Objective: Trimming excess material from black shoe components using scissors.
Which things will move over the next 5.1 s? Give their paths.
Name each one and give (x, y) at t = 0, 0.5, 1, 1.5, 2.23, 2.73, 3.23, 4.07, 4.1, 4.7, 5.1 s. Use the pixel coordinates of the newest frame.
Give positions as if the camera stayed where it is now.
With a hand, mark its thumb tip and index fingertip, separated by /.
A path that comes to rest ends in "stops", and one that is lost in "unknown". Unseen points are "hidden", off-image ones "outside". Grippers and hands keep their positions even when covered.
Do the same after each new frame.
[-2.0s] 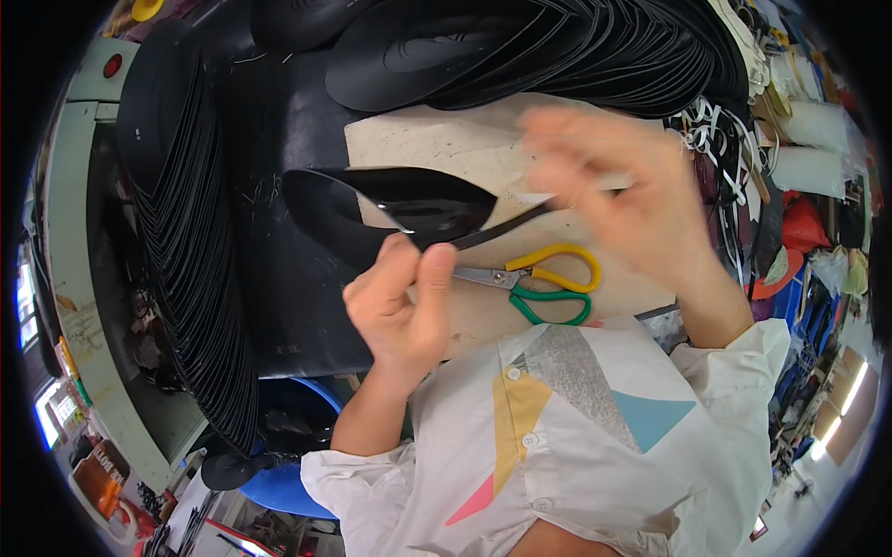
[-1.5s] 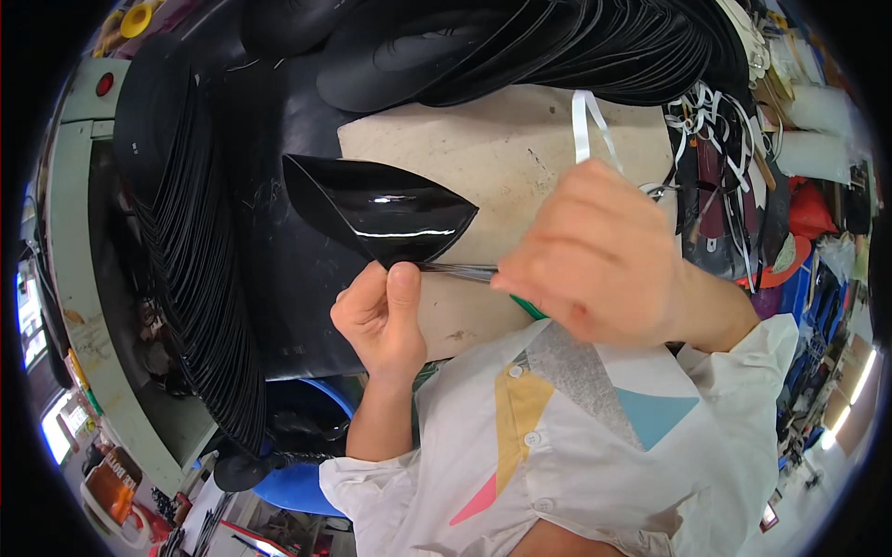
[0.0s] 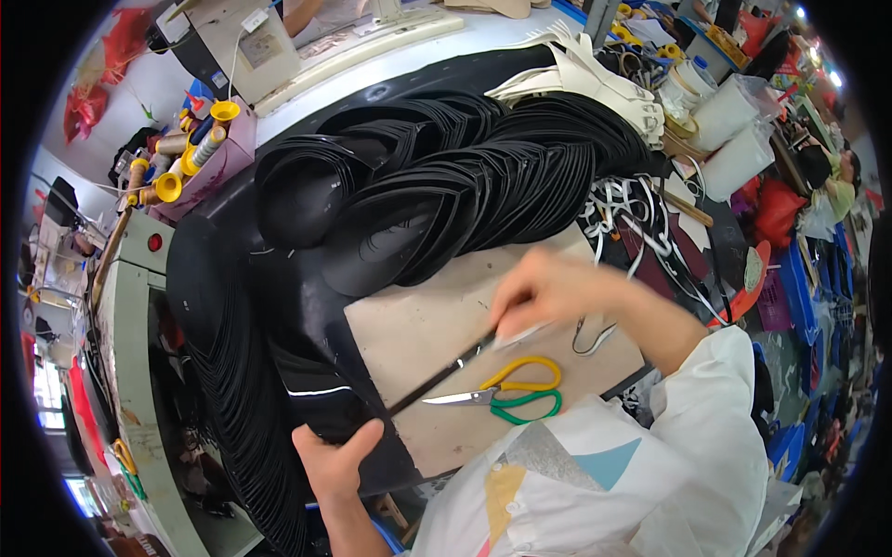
scissors with yellow and green handles: (502, 394) (504, 390) (497, 388) (494, 387) (469, 402) stops
long glossy black trim strip: (453, 366) (480, 291) (476, 318) (476, 309) (454, 338) (525, 292) (514, 302) (492, 348) (494, 348) (483, 368) (481, 351)
glossy black shoe upper: (321, 387) (347, 368) (353, 375) (354, 373) (198, 290) (188, 288) hidden hidden hidden hidden hidden
glossy black shoe upper: hidden hidden hidden hidden (361, 255) (361, 255) (342, 304) (389, 363) (389, 365) (390, 368) (390, 380)
left hand: (384, 422)/(366, 409) (391, 380)/(377, 366) (383, 397)/(373, 372) (389, 396)/(377, 370) (230, 327)/(218, 329) (438, 235)/(425, 217) (412, 258)/(414, 288) (448, 381)/(445, 391) (447, 380)/(443, 392) (407, 400)/(404, 435) (389, 419)/(402, 434)
right hand: (506, 334)/(498, 325) (536, 395)/(524, 375) (502, 447)/(508, 389) (492, 438)/(503, 380) (472, 390)/(452, 368) (454, 373)/(444, 368) (498, 318)/(498, 310) (448, 368)/(456, 362) (449, 370)/(456, 362) (475, 384)/(485, 368) (452, 383)/(459, 374)

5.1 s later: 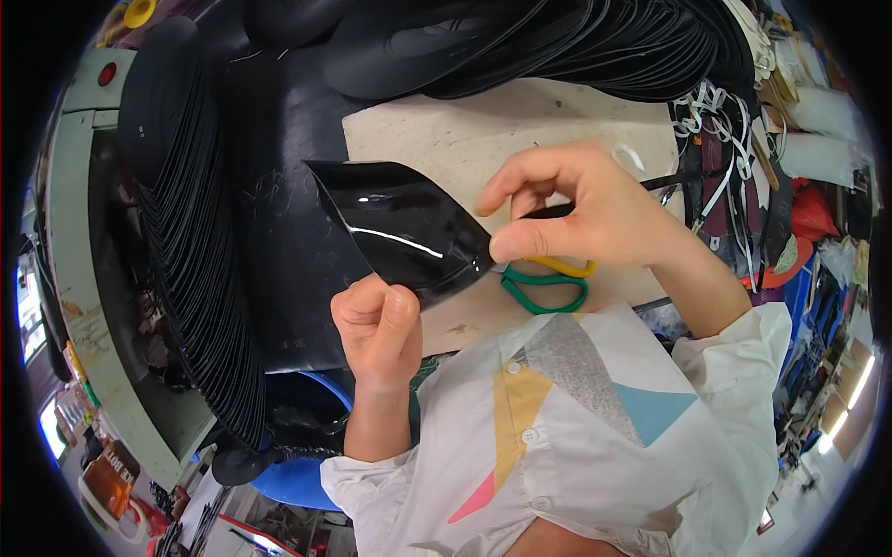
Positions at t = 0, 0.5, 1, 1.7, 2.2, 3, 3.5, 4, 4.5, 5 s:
long glossy black trim strip: (555, 212) (591, 198) (487, 150) (502, 152) (466, 138) (585, 140) (582, 197) (595, 171) (557, 201) (551, 210)
glossy black shoe upper: (401, 230) (351, 240) (311, 225) (327, 230) (322, 237) (151, 75) hidden hidden hidden hidden
glossy black shoe upper: hidden hidden hidden hidden hidden (417, 34) (418, 37) (347, 100) (399, 181) (393, 195)
left hand: (387, 292)/(402, 314) (396, 325)/(367, 262) (368, 256)/(338, 228) (377, 274)/(352, 225) (398, 267)/(362, 236) (396, 21)/(379, 13) (506, 40)/(504, 27) (450, 48)/(430, 84) (453, 237)/(466, 219) (475, 245)/(476, 252)
right hand: (501, 252)/(509, 237) (465, 310)/(472, 283) (586, 234)/(578, 218) (525, 356)/(540, 272) (522, 326)/(549, 274) (466, 256)/(457, 245) (548, 205)/(547, 188) (578, 180)/(578, 166) (503, 231)/(507, 218) (489, 236)/(498, 228)

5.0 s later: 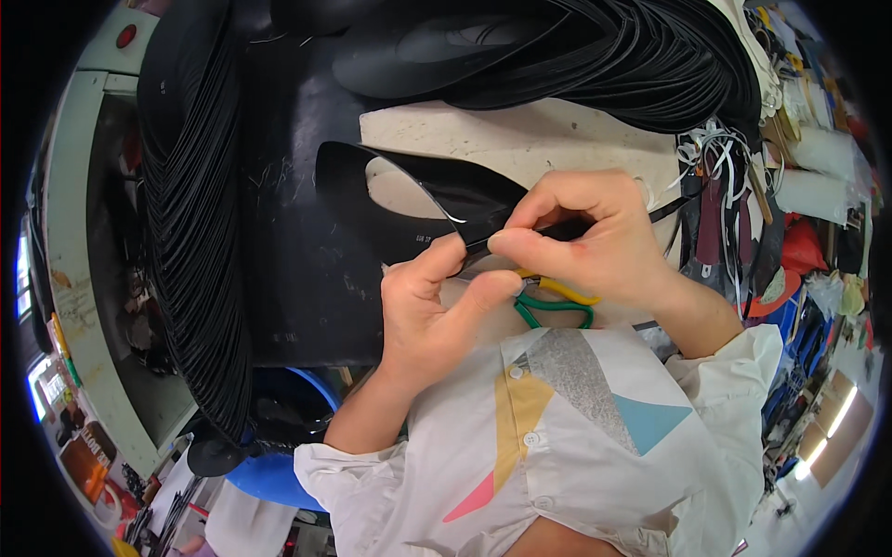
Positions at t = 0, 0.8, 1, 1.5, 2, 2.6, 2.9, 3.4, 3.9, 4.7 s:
scissors with yellow and green handles: (541, 297) (541, 297) (541, 297) (541, 297) (523, 285) (544, 290) (545, 288) (523, 276) (540, 280) (540, 280)
long glossy black trim strip: (564, 228) (574, 223) (623, 206) (548, 247) (507, 186) (530, 161) (530, 162) (548, 182) (587, 169) (652, 151)
glossy black shoe upper: (415, 199) (422, 217) (416, 216) (378, 255) (328, 228) (365, 224) (372, 224) (115, 61) (180, 25) hidden
glossy black shoe upper: hidden hidden hidden hidden hidden hidden hidden (433, 38) (433, 38) (439, 123)
left hand: (491, 256)/(490, 262) (408, 277)/(421, 307) (388, 275)/(415, 256) (434, 326)/(419, 297) (400, 259)/(381, 228) (400, 266)/(397, 229) (411, 267)/(409, 230) (220, 62)/(193, 52) (348, 27)/(329, 15) (500, 140)/(504, 145)
right hand: (506, 249)/(515, 242) (527, 251)/(529, 239) (494, 275)/(496, 258) (489, 295)/(494, 281) (558, 306)/(555, 282) (531, 365)/(558, 279) (522, 354)/(563, 282) (547, 307)/(567, 279) (494, 238)/(489, 225) (542, 179)/(542, 148)

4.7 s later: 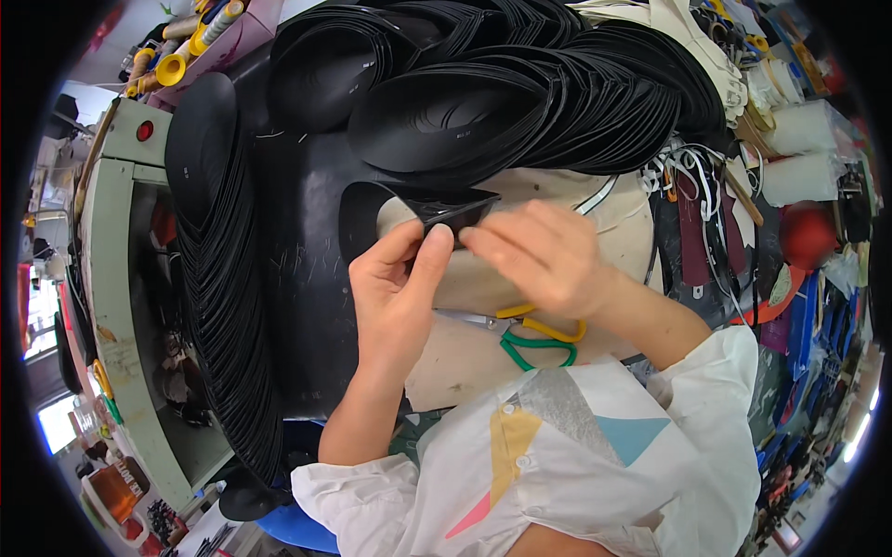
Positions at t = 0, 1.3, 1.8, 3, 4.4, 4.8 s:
scissors with yellow and green handles: (513, 331) (513, 331) (513, 331) (513, 331) (514, 319) (532, 331)
long glossy black trim strip: (592, 202) (542, 285) (540, 283) (537, 271) (490, 242) (512, 230)
glossy black shoe upper: (407, 216) (417, 265) (412, 273) (404, 291) (363, 286) (365, 278)
left hand: (445, 230)/(453, 231) (451, 311)/(464, 297) (467, 325)/(476, 316) (396, 344)/(406, 373) (384, 338)/(366, 311) (393, 347)/(382, 296)
right hand: (491, 251)/(482, 228) (510, 294)/(509, 287) (479, 307)/(490, 304) (478, 310)/(484, 289) (552, 345)/(551, 322) (528, 405)/(545, 336)

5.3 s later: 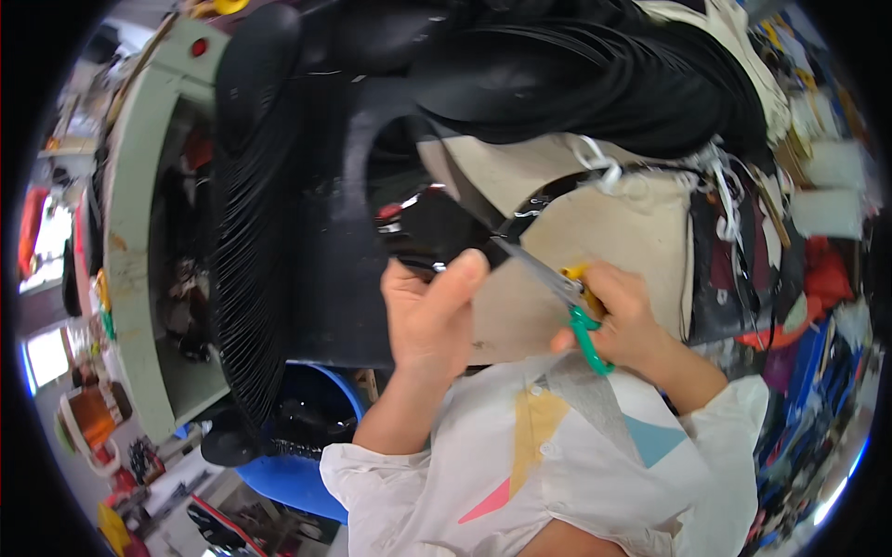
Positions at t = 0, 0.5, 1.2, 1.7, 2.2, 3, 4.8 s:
scissors with yellow and green handles: (577, 298) (544, 260) (556, 269) stops
glossy black shoe upper: (425, 206) (245, 70) hidden hidden hidden hidden hidden
long nested stack of black shoe uppers: (251, 223) (251, 223) (249, 263) (280, 291) (238, 467) (290, 500) (270, 476)
left hand: (471, 256)/(452, 237) (274, 114)/(260, 127) (231, 354)/(254, 348) (288, 330)/(256, 322) (325, 465)/(269, 448) (323, 503)/(324, 490) (301, 456)/(287, 451)
right hand: (546, 345)/(593, 298) (551, 285)/(549, 249) (233, 150)/(275, 109) (257, 188)/(290, 151) (201, 403)/(167, 363) (266, 510)/(252, 504) (463, 294)/(448, 283)

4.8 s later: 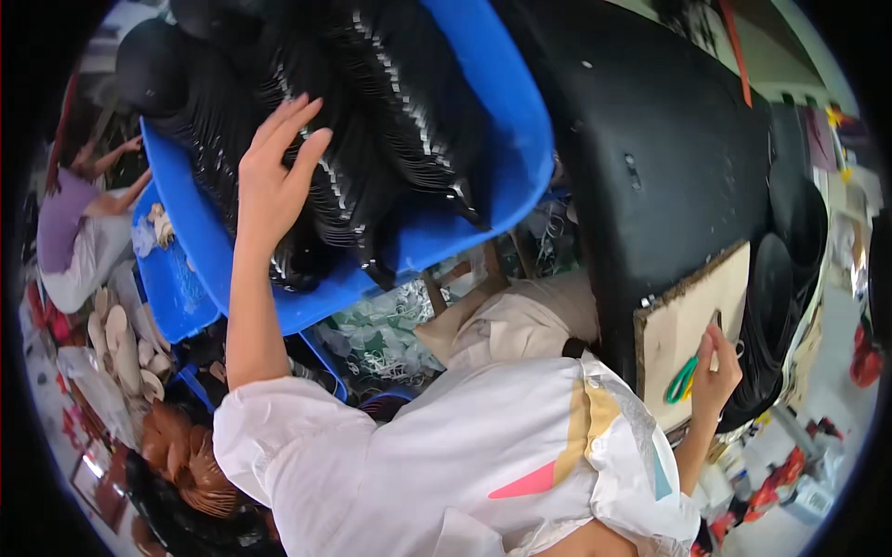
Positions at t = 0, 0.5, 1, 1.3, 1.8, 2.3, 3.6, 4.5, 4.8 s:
long glossy black trim strip: hidden (721, 342) (741, 389) (738, 477) (752, 438) (757, 385) (742, 382) (747, 388) (753, 401)
glossy black shoe upper: hidden hidden (775, 314) (775, 314) (774, 302) (782, 293) (780, 337) (776, 357) (784, 361)
left hand: (323, 136)/(314, 102) (376, 278)/(398, 210) (740, 322)/(757, 306) (736, 363)/(761, 345) (748, 330)/(758, 319) (777, 289)/(769, 299) (744, 348)/(733, 351) (757, 351)/(741, 357) (754, 381)/(762, 345)
right hand: (709, 339)/(715, 327) (689, 385)/(695, 380) (753, 376)/(753, 376) (748, 535)/(754, 527) (749, 439)/(757, 441) (758, 391)/(761, 394) (744, 373)/(744, 372) (748, 383)/(742, 378) (748, 383)/(745, 382)

